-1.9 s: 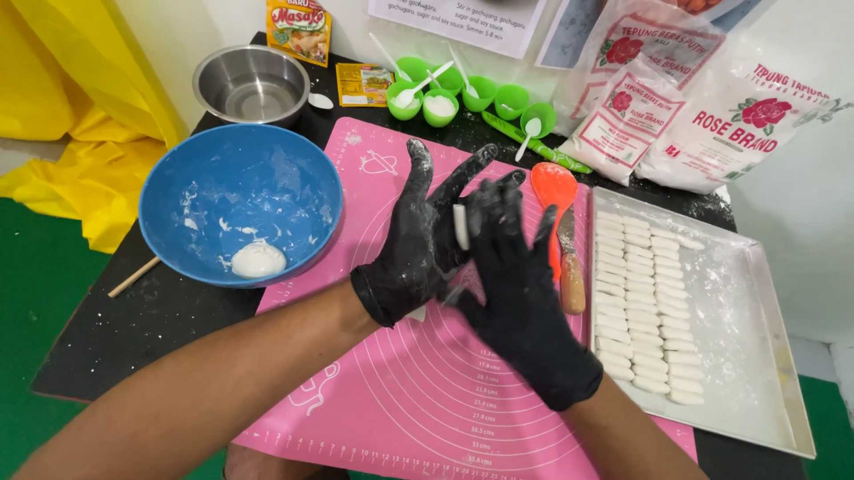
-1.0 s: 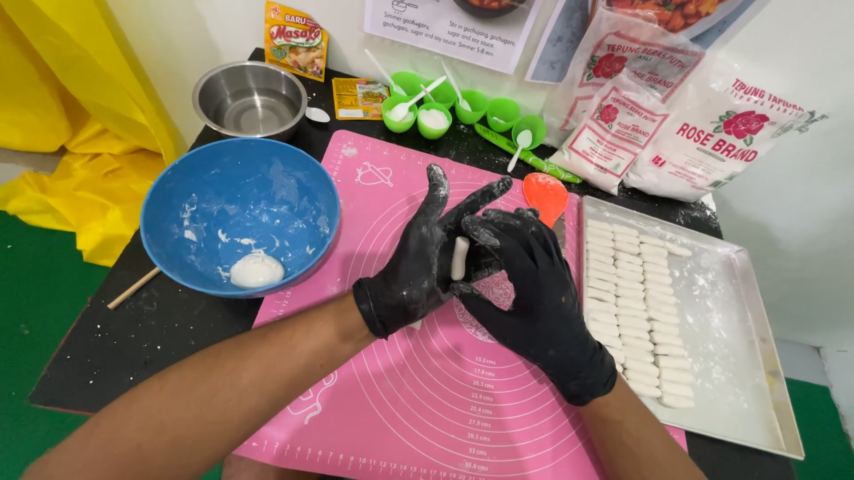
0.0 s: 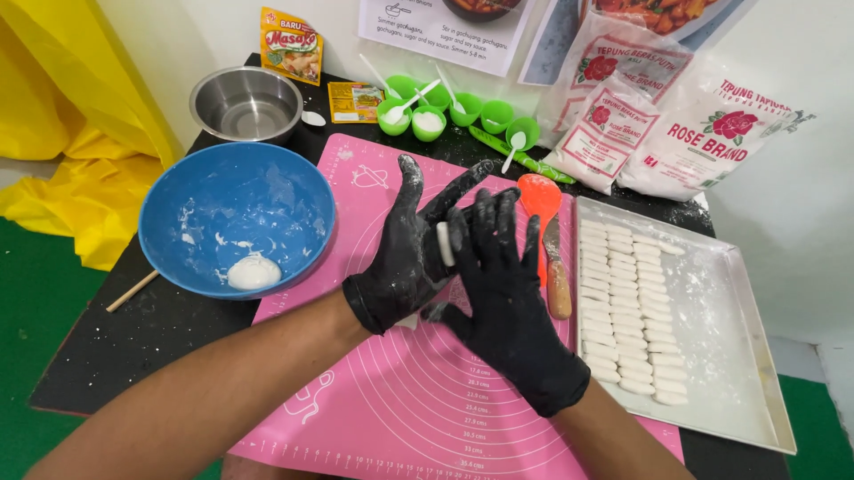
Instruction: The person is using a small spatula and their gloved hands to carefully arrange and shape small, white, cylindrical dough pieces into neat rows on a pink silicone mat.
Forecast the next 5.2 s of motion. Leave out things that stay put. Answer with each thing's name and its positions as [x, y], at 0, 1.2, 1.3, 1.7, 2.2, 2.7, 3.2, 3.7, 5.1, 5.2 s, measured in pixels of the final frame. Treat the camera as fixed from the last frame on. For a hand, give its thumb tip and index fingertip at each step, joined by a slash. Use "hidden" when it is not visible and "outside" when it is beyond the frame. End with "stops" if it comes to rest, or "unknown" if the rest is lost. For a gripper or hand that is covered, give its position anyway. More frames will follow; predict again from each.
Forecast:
small white dough cylinder: [444, 244] [461, 266] [463, 266] [446, 243] [436, 238] [446, 249] [456, 260] [441, 241] [465, 247] [468, 247]
left hand: [425, 166]/[481, 165] [450, 189]/[495, 201] [452, 185]/[499, 192] [427, 159]/[486, 165] [395, 156]/[469, 155] [406, 160]/[483, 160] [431, 175]/[500, 183] [395, 161]/[463, 149] [472, 184]/[488, 166] [459, 185]/[484, 172]
right hand: [420, 311]/[450, 216] [453, 294]/[465, 236] [450, 293]/[465, 236] [450, 282]/[467, 214] [413, 313]/[444, 220] [411, 336]/[426, 236] [450, 286]/[469, 225] [416, 316]/[448, 220] [454, 268]/[469, 231] [455, 267]/[470, 232]

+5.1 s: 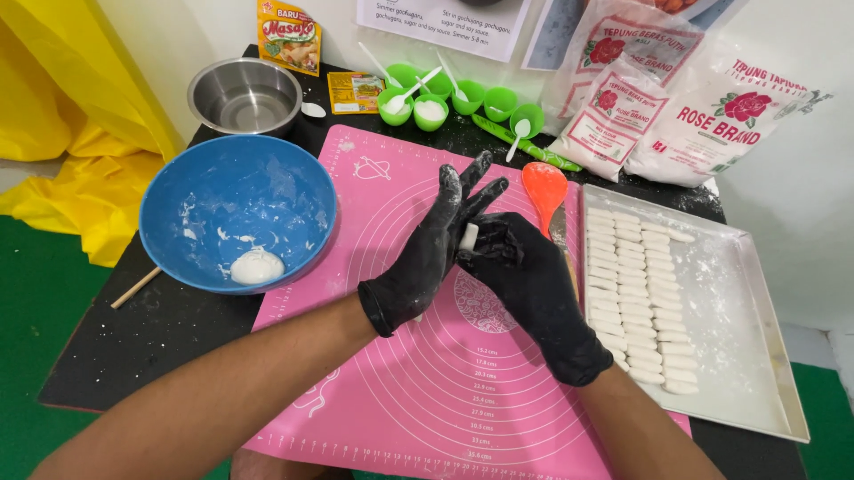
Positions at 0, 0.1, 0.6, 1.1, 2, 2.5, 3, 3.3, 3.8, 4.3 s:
small white dough cylinder: [468, 239] [471, 239] [484, 224] [449, 253] [440, 231] [442, 234] [437, 249] [451, 260] [475, 235] [510, 222]
left hand: [473, 174]/[491, 156] [461, 176]/[486, 162] [452, 169]/[496, 171] [434, 157]/[502, 169] [400, 147]/[489, 148] [405, 160]/[487, 153] [415, 144]/[485, 143] [451, 162]/[511, 179] [454, 169]/[498, 166] [439, 161]/[467, 154]
right hand: [457, 260]/[472, 223] [458, 259]/[473, 223] [477, 242]/[488, 209] [454, 267]/[470, 234] [414, 306]/[440, 218] [418, 308]/[443, 226] [465, 270]/[488, 223] [460, 273]/[491, 220] [470, 251]/[492, 205] [525, 221]/[511, 198]

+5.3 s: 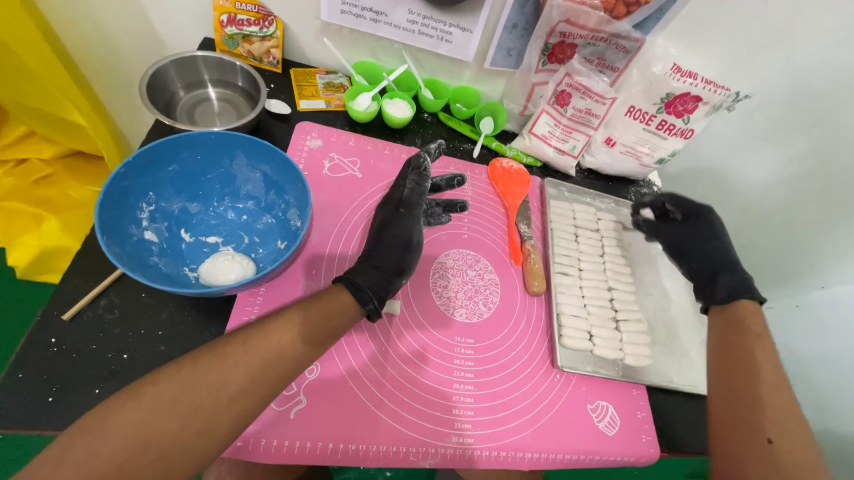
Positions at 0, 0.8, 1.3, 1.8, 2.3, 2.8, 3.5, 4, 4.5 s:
small white dough cylinder: [646, 213] [648, 240] [660, 235] [633, 233] stops
metal spatula with wooden handle: [530, 245] [530, 245] [530, 245] [530, 245] [530, 245] [529, 245] [540, 221] [485, 245] [480, 195]
orange plastic spoon: [510, 192] [510, 192] [510, 192] [510, 192] [510, 192] [510, 192] [499, 182] [484, 176] [484, 176]
left hand: [420, 165]/[440, 145] [413, 166]/[438, 146] [416, 164]/[439, 146] [418, 168]/[443, 152] [440, 165]/[445, 148] [436, 216]/[431, 190] [407, 205]/[406, 164] [426, 212]/[414, 162] [425, 219]/[426, 199]
right hand: [637, 220]/[635, 211] [634, 236]/[623, 218] [656, 241]/[645, 213] [648, 248]/[646, 223] [615, 231]/[619, 205] [538, 224]/[533, 211] [532, 232]/[553, 207] [495, 268]/[494, 239] [495, 186]/[490, 169]

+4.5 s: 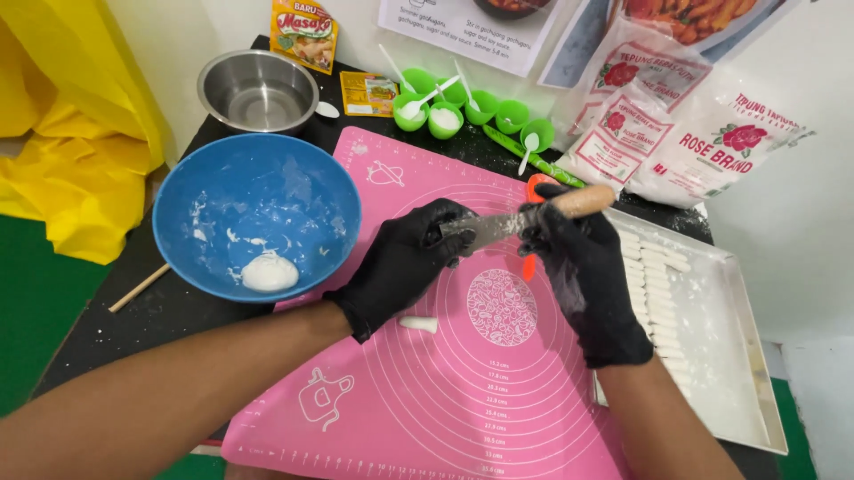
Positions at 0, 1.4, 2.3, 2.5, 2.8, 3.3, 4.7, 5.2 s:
metal spatula with wooden handle: [527, 217] [535, 211] [560, 218] [528, 230] [536, 209] [525, 176] [480, 175] [436, 229]
left hand: [472, 240]/[474, 219] [435, 209]/[415, 157] [433, 207]/[415, 154] [432, 207]/[409, 161] [402, 188]/[389, 149] [391, 182]/[383, 142] [408, 185]/[392, 148] [408, 177]/[390, 139]
right hand: [546, 211]/[541, 192] [547, 187]/[563, 183] [575, 206]/[606, 184] [544, 210]/[576, 177] [549, 193]/[586, 162] [540, 158]/[566, 141] [489, 152]/[510, 119] [435, 209]/[437, 147]

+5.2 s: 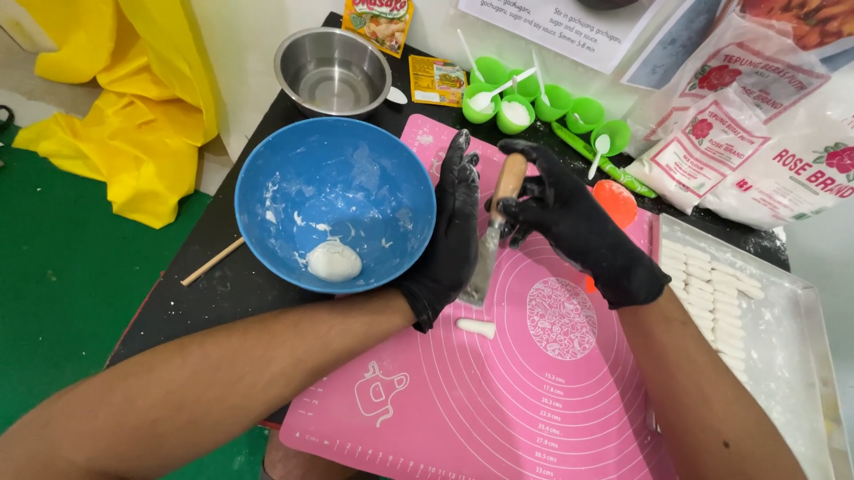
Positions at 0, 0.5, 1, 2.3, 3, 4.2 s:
metal spatula with wooden handle: [496, 227] [550, 212] [562, 206] [513, 236] [568, 233] [557, 251]
left hand: [477, 171]/[461, 129] [470, 182]/[456, 135] [439, 164]/[447, 130] [479, 176]/[470, 142] [458, 172]/[461, 141] [475, 173]/[486, 143]
right hand: [500, 207]/[508, 141] [565, 191]/[579, 141] [578, 186]/[597, 144] [521, 213]/[538, 159] [582, 211]/[612, 165] [579, 234]/[620, 180]

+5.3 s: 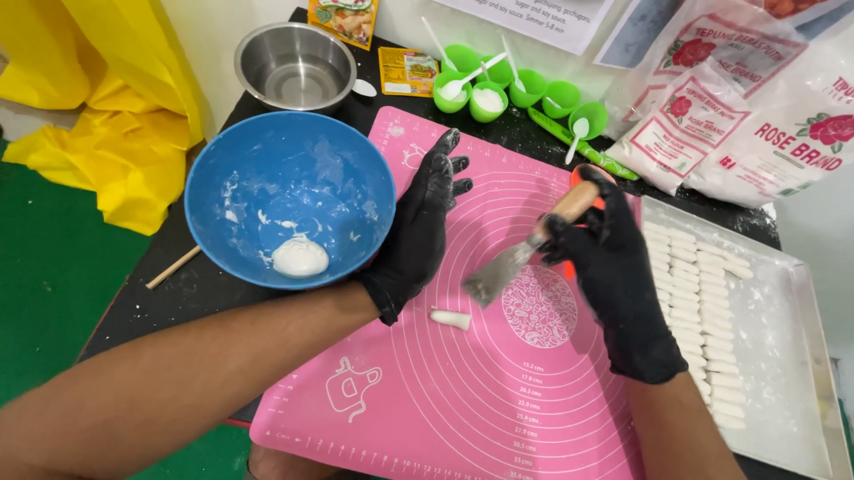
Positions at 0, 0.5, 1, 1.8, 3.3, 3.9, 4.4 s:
metal spatula with wooden handle: [535, 241] [519, 239] [469, 290] [498, 316] [497, 297] [494, 310] [494, 300]
left hand: [449, 167]/[444, 135] [434, 153]/[435, 126] [453, 162]/[450, 134] [435, 162]/[444, 129] [464, 170]/[477, 138] stops
right hand: [551, 220]/[584, 170] [544, 228]/[557, 197] [470, 315]/[489, 280] [501, 324]/[505, 312] [518, 292]/[509, 244] [496, 312]/[490, 264] [491, 310]/[490, 270]

